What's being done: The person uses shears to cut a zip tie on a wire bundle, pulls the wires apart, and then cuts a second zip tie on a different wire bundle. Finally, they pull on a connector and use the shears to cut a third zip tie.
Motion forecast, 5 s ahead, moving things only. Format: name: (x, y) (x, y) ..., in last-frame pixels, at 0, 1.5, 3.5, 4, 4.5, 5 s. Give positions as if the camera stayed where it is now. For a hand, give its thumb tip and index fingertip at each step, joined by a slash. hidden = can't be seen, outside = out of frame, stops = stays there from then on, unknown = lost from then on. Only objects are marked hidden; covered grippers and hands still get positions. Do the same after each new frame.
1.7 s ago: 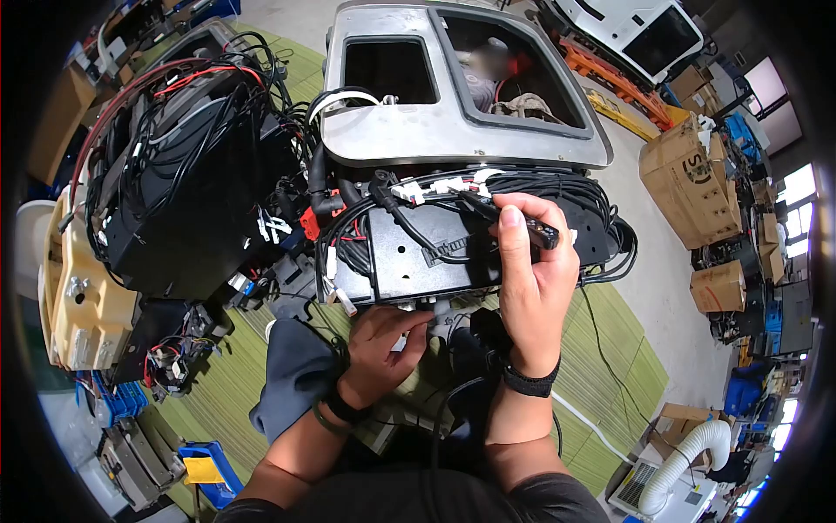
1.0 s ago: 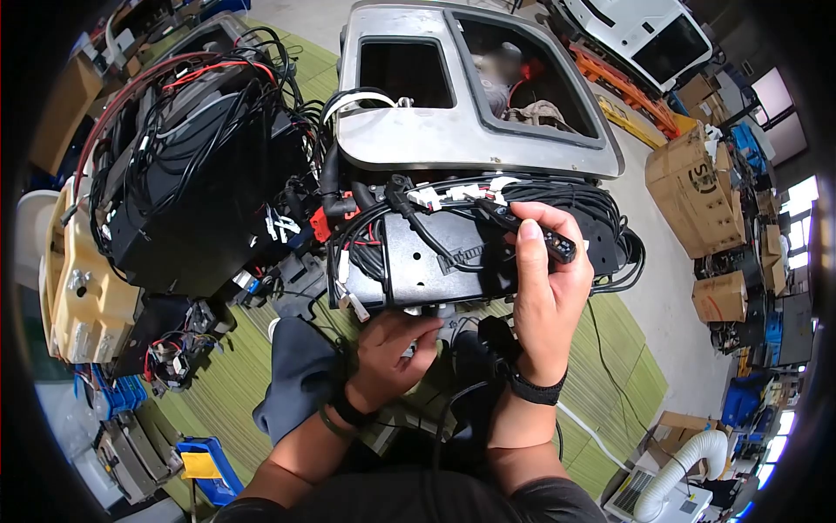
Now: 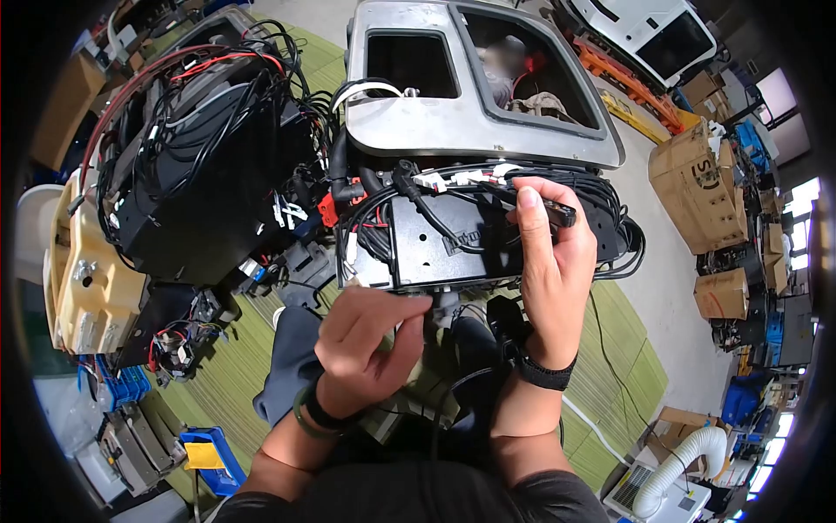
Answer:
black-handled shears: (538, 207) (522, 200) (515, 201) (521, 201) stops
left hand: (410, 313)/(422, 302) (321, 221)/(322, 205) (340, 250)/(326, 215) (340, 252)/(329, 224) (333, 247)/(335, 221) (331, 241)/(330, 226)
right hand: (524, 193)/(520, 187) (504, 187)/(504, 182) (512, 185)/(507, 182) stops

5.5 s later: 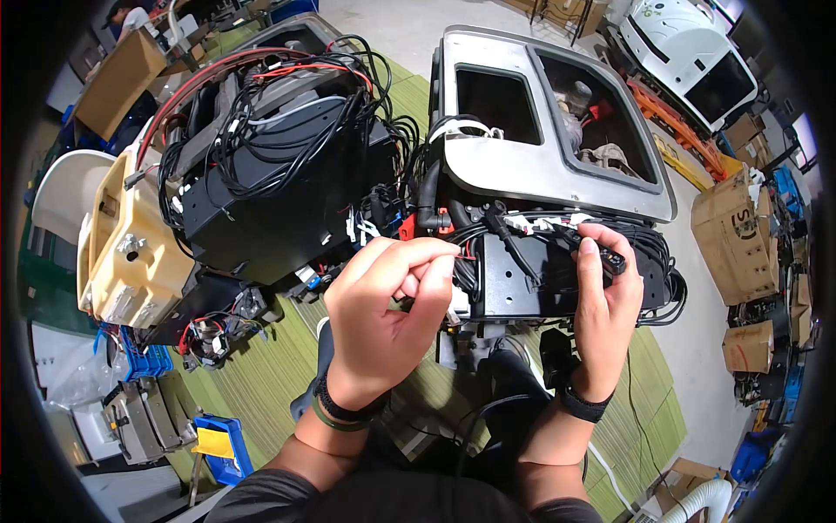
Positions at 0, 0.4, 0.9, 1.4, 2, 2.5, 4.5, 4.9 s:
black-handled shears: (596, 252) (600, 251) (601, 253) (600, 253) (538, 254) (500, 245) stops
left hand: (440, 262)/(444, 247) (422, 251)/(425, 232) (430, 254)/(437, 241) (408, 240)/(412, 229) (400, 236)/(404, 224) (401, 239)/(404, 226) (389, 236)/(396, 226) (387, 235)/(391, 226)
right hand: (584, 243)/(582, 234) (586, 242)/(585, 233) (583, 242)/(588, 236) (583, 243)/(585, 236) (540, 254)/(541, 234) (479, 245)/(494, 225) (487, 245)/(501, 228) (488, 246)/(500, 229)

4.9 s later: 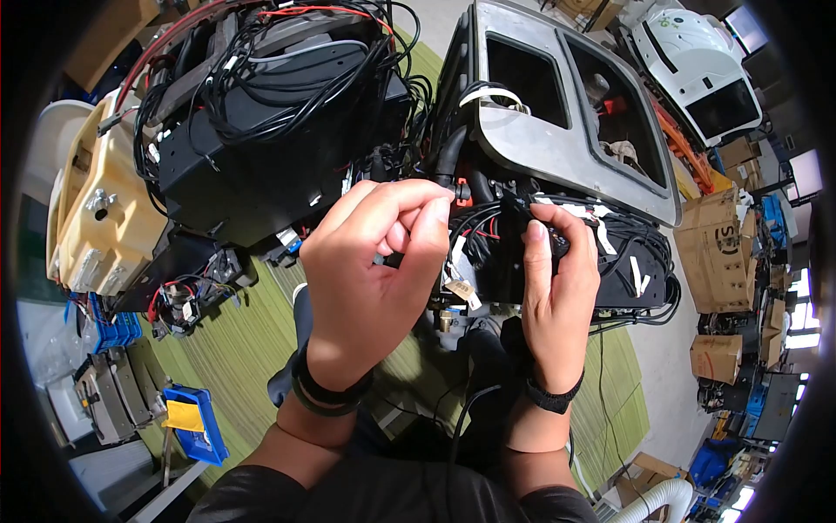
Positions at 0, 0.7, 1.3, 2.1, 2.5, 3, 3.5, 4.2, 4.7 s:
black-handled shears: (543, 231) (542, 230) (565, 251) (534, 303) (532, 303) (521, 303) (501, 306) (500, 304) (510, 310)
right hand: (528, 228)/(540, 211) (524, 229)/(538, 212) (552, 241)/(559, 237) (504, 301)/(519, 291) (498, 298)/(516, 289) (502, 300)/(515, 292) (495, 306)/(525, 292) (495, 308)/(522, 305) (499, 304)/(521, 299)

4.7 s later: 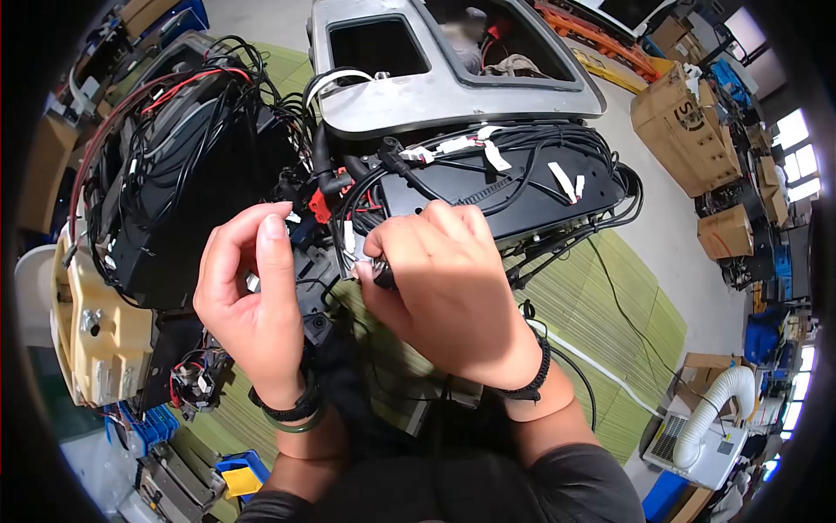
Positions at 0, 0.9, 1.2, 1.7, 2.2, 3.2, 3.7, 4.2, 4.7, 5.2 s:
black-handled shears: (381, 273) (391, 270) (392, 270) (395, 276) (400, 279) (411, 281) (407, 279) stops
left hand: (272, 218)/(279, 207) (289, 219)/(294, 210) (289, 220)/(293, 211) (296, 223)/(302, 213) (306, 226)/(311, 212) (297, 225)/(300, 212) (302, 227)/(302, 214) stops
right hand: (371, 271)/(384, 258) (374, 272)/(386, 253) (372, 273)/(388, 252) (381, 276)/(395, 252) (392, 279)/(402, 256) (398, 298)/(396, 263) (391, 293)/(394, 260) stops

